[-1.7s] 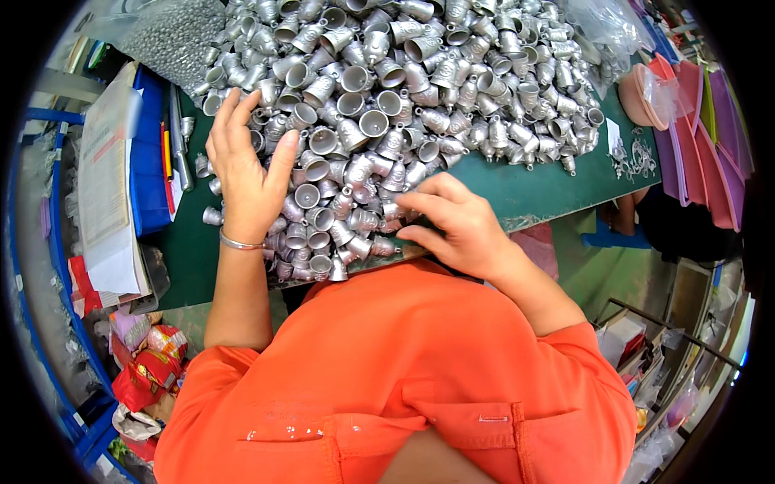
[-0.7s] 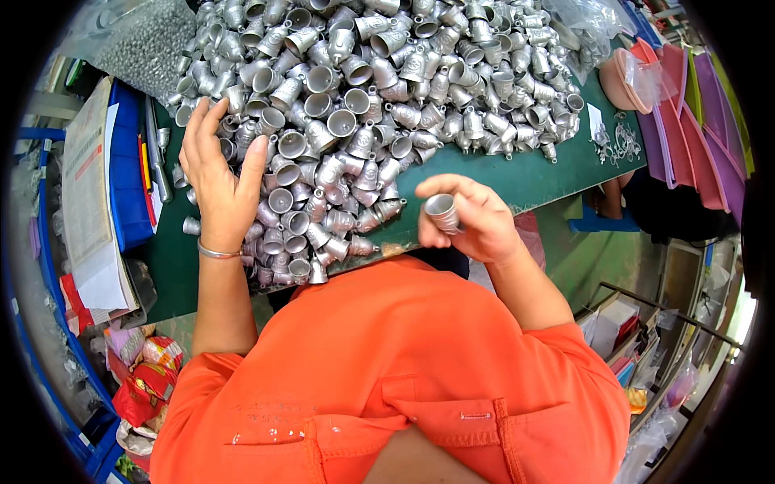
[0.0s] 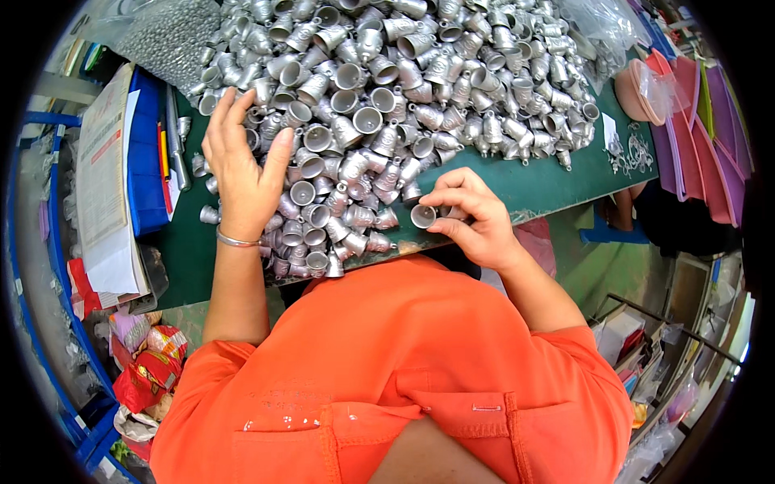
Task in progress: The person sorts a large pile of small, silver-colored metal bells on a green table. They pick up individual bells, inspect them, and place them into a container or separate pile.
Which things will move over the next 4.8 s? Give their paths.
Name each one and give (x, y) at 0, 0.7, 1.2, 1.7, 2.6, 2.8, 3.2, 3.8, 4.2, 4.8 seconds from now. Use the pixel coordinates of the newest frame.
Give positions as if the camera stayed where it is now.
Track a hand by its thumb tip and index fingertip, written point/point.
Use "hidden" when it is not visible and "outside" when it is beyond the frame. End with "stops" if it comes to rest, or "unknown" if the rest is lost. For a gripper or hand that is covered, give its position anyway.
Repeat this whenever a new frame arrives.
small silver bell: (458, 213) (533, 254) hidden hidden hidden hidden hidden hidden hidden hidden
small silver bell: (424, 215) (518, 254) hidden hidden hidden hidden hidden hidden hidden hidden
small silver bell: hidden hidden hidden (456, 176) (465, 197) (467, 202) (472, 213) hidden hidden hidden
small silver bell: hidden hidden hidden (433, 196) (433, 196) (423, 195) (457, 211) (538, 256) hidden hidden
small silver bell: hidden hidden hidden hidden (455, 156) (455, 156) (455, 156) (455, 156) (462, 157) (505, 151)
left hand: (285, 131)/(250, 92) (258, 124)/(232, 95) (566, 461)/(598, 447) (529, 482)/(564, 475) (282, 144)/(273, 115) (289, 143)/(278, 111) (285, 143)/(275, 108) (282, 144)/(274, 109) (283, 146)/(275, 111) (281, 151)/(272, 114)
right hand: (433, 227)/(425, 203) (528, 253)/(524, 242) (401, 187)/(418, 167) (457, 192)/(451, 173) (457, 213)/(442, 205) (439, 205)/(421, 195) (446, 226)/(436, 201) (527, 238)/(530, 237) (457, 170)/(465, 164) (508, 167)/(512, 156)

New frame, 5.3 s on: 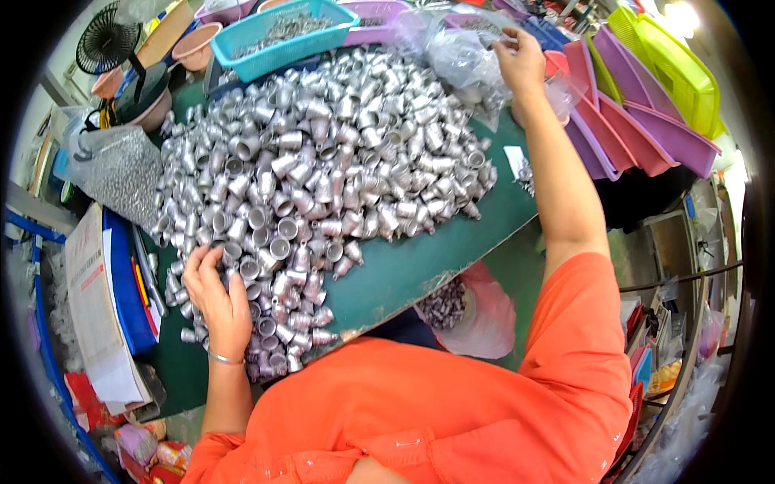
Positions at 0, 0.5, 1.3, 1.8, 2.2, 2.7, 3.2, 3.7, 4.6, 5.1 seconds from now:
small silver bell: hidden (350, 246) (382, 279) (366, 272) (385, 267) hidden hidden hidden hidden hidden
small silver bell: (343, 267) (343, 267) (343, 267) (342, 269) (359, 274) hidden hidden hidden hidden hidden
small silver bell: hidden hidden (331, 251) (331, 251) (331, 251) (331, 251) (337, 251) (379, 253) (376, 277) (422, 215)
small silver bell: hidden hidden hidden hidden hidden hidden hidden (359, 282) (351, 288) (388, 209)
right hand: (495, 42)/(503, 32) (362, 260)/(354, 248) (396, 266)/(375, 252) (345, 275)/(357, 268) (367, 284)/(375, 252) (437, 286)/(432, 281) (344, 262)/(349, 228) (394, 252)/(372, 228) (358, 299)/(349, 278) (390, 218)/(396, 194)

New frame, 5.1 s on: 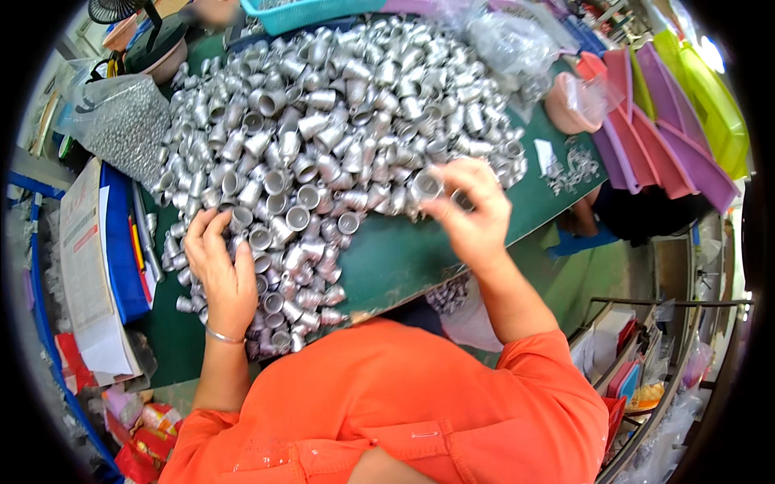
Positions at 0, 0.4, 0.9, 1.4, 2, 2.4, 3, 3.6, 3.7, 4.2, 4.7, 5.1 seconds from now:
small silver bell: (461, 200) (454, 206) (445, 214) (462, 247) hidden hidden hidden hidden hidden hidden hidden hidden
small silver bell: (425, 188) (559, 33) hidden hidden hidden hidden hidden hidden hidden hidden hidden hidden
small silver bell: hidden hidden hidden hidden (351, 221) (370, 244) (396, 252) hidden hidden hidden hidden hidden
small silver bell: hidden hidden hidden hidden hidden (330, 271) (330, 271) (330, 271) (329, 266) (354, 259) (401, 251) hidden
right hand: (425, 197)/(435, 172) (548, 35)/(554, 26) (430, 222)/(461, 160) (469, 264)/(465, 227) (363, 239)/(359, 228) (372, 256)/(381, 233) (406, 242)/(381, 220) (416, 287)/(400, 282) (366, 286)/(349, 277) (359, 268)/(349, 246) (422, 236)/(388, 225) (370, 234)/(361, 223)

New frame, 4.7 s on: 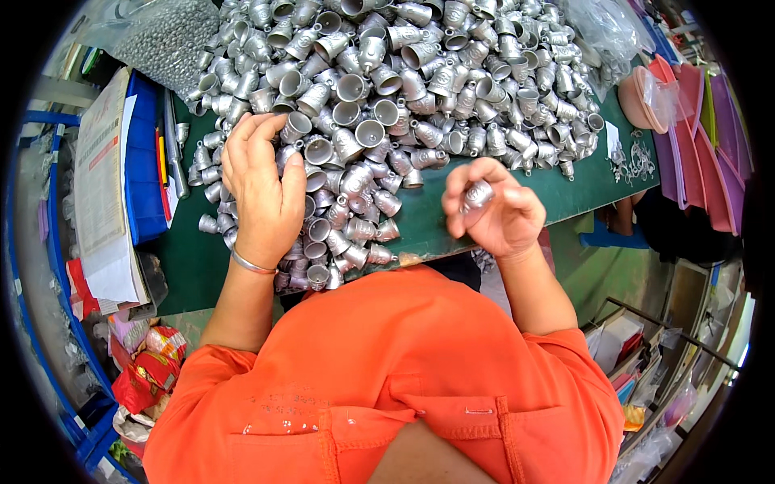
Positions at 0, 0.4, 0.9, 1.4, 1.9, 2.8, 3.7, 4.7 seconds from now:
small silver bell: (425, 159) (425, 156) (473, 191) (562, 256) hidden hidden hidden hidden
small silver bell: hidden hidden (445, 161) (445, 161) (450, 150) hidden (468, 215) (468, 215)
small silver bell: hidden hidden hidden hidden hidden hidden (491, 180) (625, 24)
right hand: (504, 185)/(469, 163) (436, 172)/(430, 157) (489, 188)/(454, 178) (546, 255)/(545, 257) (439, 164)/(452, 134) (522, 191)/(515, 168) (494, 190)/(491, 166) (628, 20)/(618, 25)

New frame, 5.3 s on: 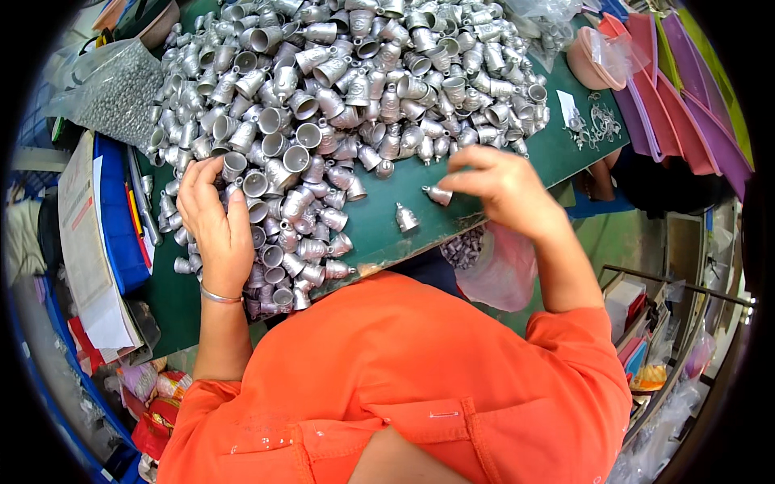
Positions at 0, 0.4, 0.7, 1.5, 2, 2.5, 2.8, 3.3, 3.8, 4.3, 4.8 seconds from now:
small silver bell: (407, 218) (407, 218) (407, 218) (407, 218) (402, 224) (421, 222) (433, 220) (453, 217) (460, 198) (466, 181) hidden
small silver bell: (438, 195) (438, 203) (437, 213) hidden hidden hidden hidden hidden hidden hidden hidden
small silver bell: (384, 168) (384, 168) (384, 168) (384, 168) (384, 168) (382, 168) (406, 183) (437, 198) (444, 198) (451, 197) hidden
small silver bell: hidden hidden hidden hidden hidden hidden hidden hidden (415, 145) (448, 151) hidden
right hand: (474, 185)/(449, 178) (435, 222)/(433, 192) (433, 226)/(421, 204) (486, 231)/(478, 228) (408, 236)/(397, 215) (392, 181)/(392, 166) (408, 194)/(412, 179) (465, 194)/(413, 175) (408, 153)/(416, 136) (463, 140)/(441, 132) (502, 236)/(499, 231)

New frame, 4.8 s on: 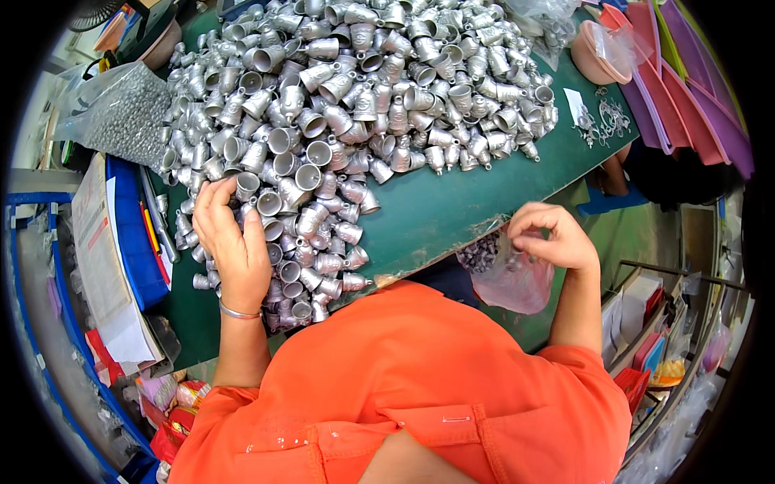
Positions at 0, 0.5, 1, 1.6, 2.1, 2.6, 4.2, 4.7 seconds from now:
small silver bell: (415, 161) (419, 174) (454, 182) hidden hidden hidden hidden hidden
small silver bell: hidden hidden (415, 167) (410, 180) (463, 196) hidden hidden hidden
small silver bell: hidden hidden hidden hidden (433, 156) (434, 156) (494, 196) (476, 201)
right hand: (516, 242)/(513, 237) (422, 185)/(424, 160) (473, 187)/(447, 158) (422, 190)/(410, 169) (478, 187)/(435, 156) (429, 169)/(449, 162) (472, 195)/(486, 176) (471, 215)/(478, 193)

